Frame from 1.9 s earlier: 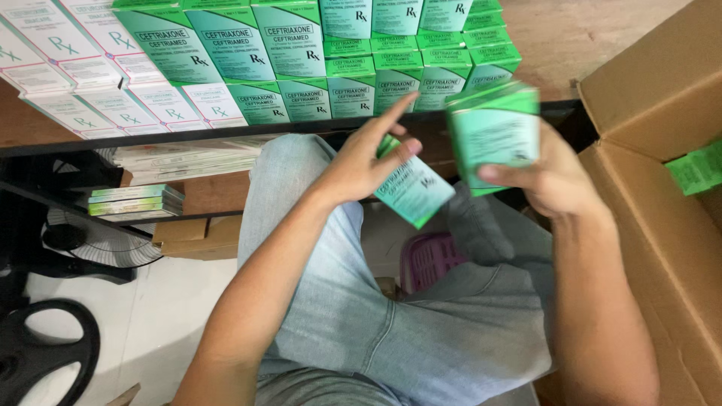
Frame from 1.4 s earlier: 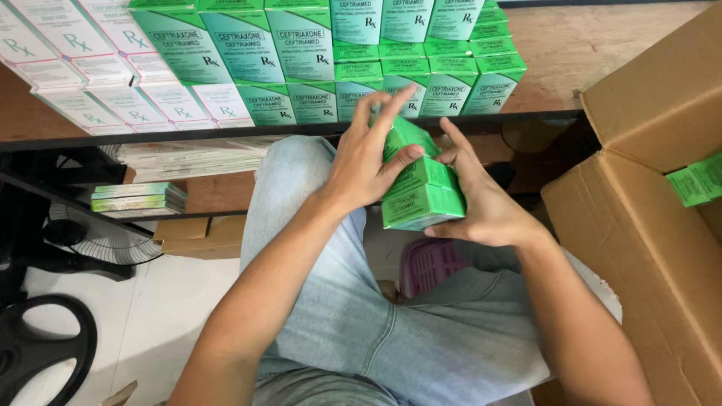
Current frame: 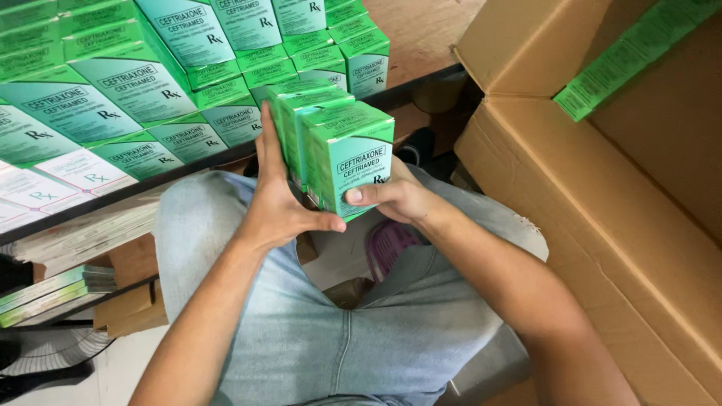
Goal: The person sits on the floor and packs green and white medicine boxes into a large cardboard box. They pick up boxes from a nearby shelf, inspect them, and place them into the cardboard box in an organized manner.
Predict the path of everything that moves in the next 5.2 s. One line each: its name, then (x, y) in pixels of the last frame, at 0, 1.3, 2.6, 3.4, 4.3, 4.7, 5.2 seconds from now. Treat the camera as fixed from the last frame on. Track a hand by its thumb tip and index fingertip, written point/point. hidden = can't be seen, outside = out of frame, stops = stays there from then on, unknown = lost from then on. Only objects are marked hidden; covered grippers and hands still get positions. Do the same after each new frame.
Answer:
stack of four green medicine boxes: (333, 147) (330, 170) (348, 179) (328, 178) (318, 150) (381, 146) (627, 143)
left hand: (347, 228)/(256, 104) (340, 237)/(273, 115) (353, 242)/(304, 138) (331, 252)/(287, 125) (333, 217)/(264, 109) (389, 224)/(316, 80) (578, 213)/(551, 88)
right hand: (355, 194)/(331, 149) (353, 227)/(352, 82) (363, 133)/(349, 112) (353, 243)/(337, 102) (363, 215)/(360, 102) (431, 225)/(452, 45) (614, 223)/(698, 87)

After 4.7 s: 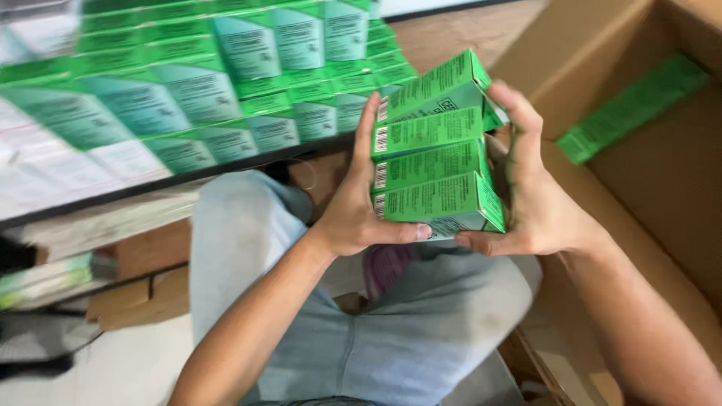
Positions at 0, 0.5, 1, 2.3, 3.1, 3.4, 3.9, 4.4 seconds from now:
stack of four green medicine boxes: (438, 158) (681, 179) (717, 119) (636, 141) (631, 135) (616, 150) stops
left hand: (420, 232)/(369, 96) (584, 248)/(566, 135) (585, 213)/(561, 149) (599, 218)/(589, 155) (582, 214)/(574, 159) (565, 190)/(556, 146) (448, 110)/(464, 48) (146, 94)/outside
right hand: (459, 238)/(499, 84) (615, 261)/(696, 150) (634, 195)/(702, 117) (581, 170)/(594, 158) (592, 152)/(644, 142) (623, 145)/(664, 137) (448, 116)/(450, 74) (225, 86)/outside

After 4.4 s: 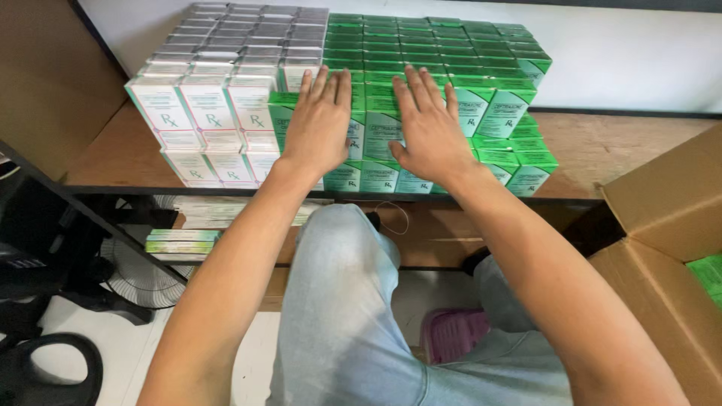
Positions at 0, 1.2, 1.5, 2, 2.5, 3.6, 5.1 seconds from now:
bunch of green Ceftriaxone boxes: (381, 122) (451, 179) (462, 209) (490, 232) (535, 250) (522, 256) (531, 251)
pair of green Ceftriaxone boxes: (342, 122) (343, 114) (347, 122) (443, 155) (480, 217) (486, 249) (482, 261)
left hand: (337, 139)/(341, 73) (341, 144)/(343, 79) (346, 146)/(352, 81) (430, 190)/(442, 119) (454, 237)/(487, 193) (462, 252)/(499, 221) (452, 265)/(493, 240)
right hand: (394, 147)/(400, 81) (461, 207)/(465, 149) (468, 238)/(479, 185) (492, 259)/(506, 204) (532, 271)/(551, 226) (512, 277)/(541, 237) (523, 269)/(553, 227)

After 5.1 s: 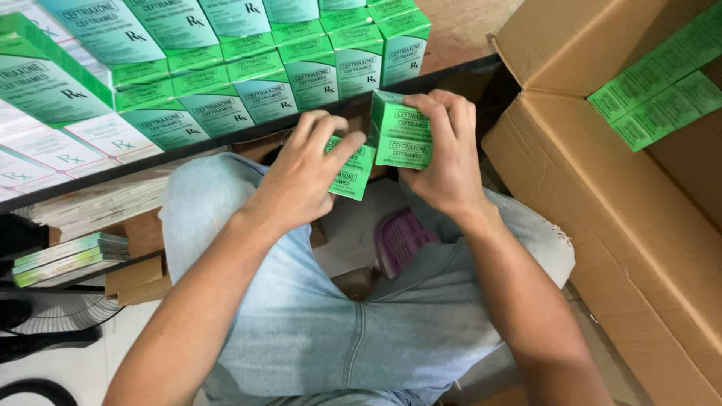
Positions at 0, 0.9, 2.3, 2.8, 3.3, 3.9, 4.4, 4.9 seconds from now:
bunch of green Ceftriaxone boxes: (403, 133) (394, 130) outside outside (156, 207) (450, 121) (709, 112) outside
pair of green Ceftriaxone boxes: (347, 167) (365, 172) (6, 246) outside (67, 180) (363, 59) (424, 103) (416, 115)
single green Ceftriaxone box: (45, 77) (45, 77) outside outside (182, 82) (423, 38) outside outside
left hand: (327, 180)/(357, 137) (332, 188)/(375, 122) (52, 268)/outside (22, 248)/outside (120, 203)/outside (407, 72)/(389, 43) (437, 120)/(412, 75) (420, 134)/(398, 79)
right hand: (404, 157)/(413, 97) (406, 153)/(410, 94) (43, 148)/outside (35, 186)/outside (308, 245)/(233, 7) (458, 177)/(473, 36) (678, 168)/(702, 83) (712, 98)/outside

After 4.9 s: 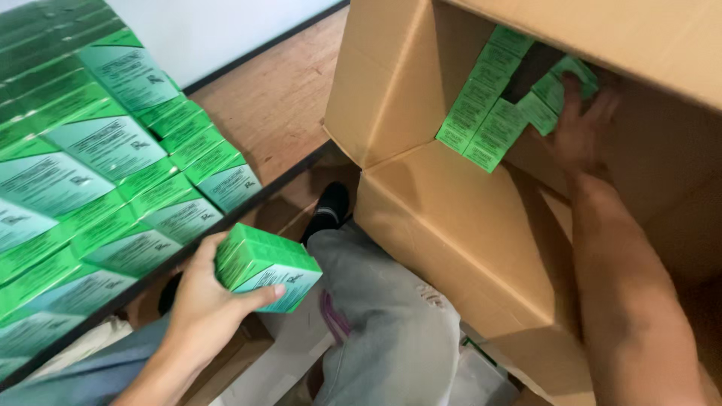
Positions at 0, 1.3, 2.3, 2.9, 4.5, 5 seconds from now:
bunch of green Ceftriaxone boxes: (548, 101) (515, 95) (507, 106) stops
pair of green Ceftriaxone boxes: (269, 268) (331, 274) (362, 265) (420, 283) (504, 170) (466, 222)
single green Ceftriaxone box: (573, 74) (529, 84) (508, 154) stops
left hand: (276, 289)/(240, 240) (331, 298)/(302, 239) (366, 278)/(337, 207) (425, 301)/(390, 229) (473, 225)/(463, 207) (189, 266)/(166, 232)
right hand: (534, 128)/(566, 82) (507, 91)/(525, 77) (405, 270)/(390, 194) (439, 304)/(416, 207) (518, 169)/(554, 138) (282, 234)/(280, 176)

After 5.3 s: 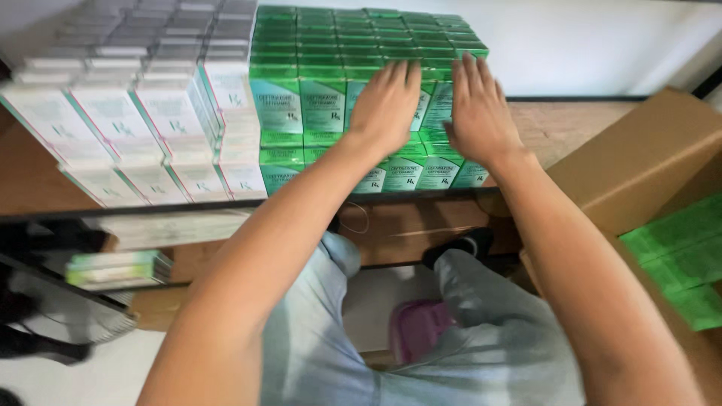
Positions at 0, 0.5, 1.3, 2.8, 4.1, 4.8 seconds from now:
pair of green Ceftriaxone boxes: (413, 99) (442, 97) (460, 188) (471, 260) (426, 176) (539, 236)
pair of green Ceftriaxone boxes: (444, 99) (474, 92) (522, 237) (515, 280) (513, 197) (609, 271)
left hand: (400, 117)/(416, 72) (416, 106)/(428, 69) (437, 209)/(471, 155) (454, 289)/(475, 238) (406, 231)/(410, 148) (519, 265)/(559, 193)
right hand: (450, 132)/(463, 67) (470, 124)/(469, 70) (513, 265)/(545, 211) (497, 312)/(538, 266) (488, 243)/(505, 162) (583, 294)/(641, 233)

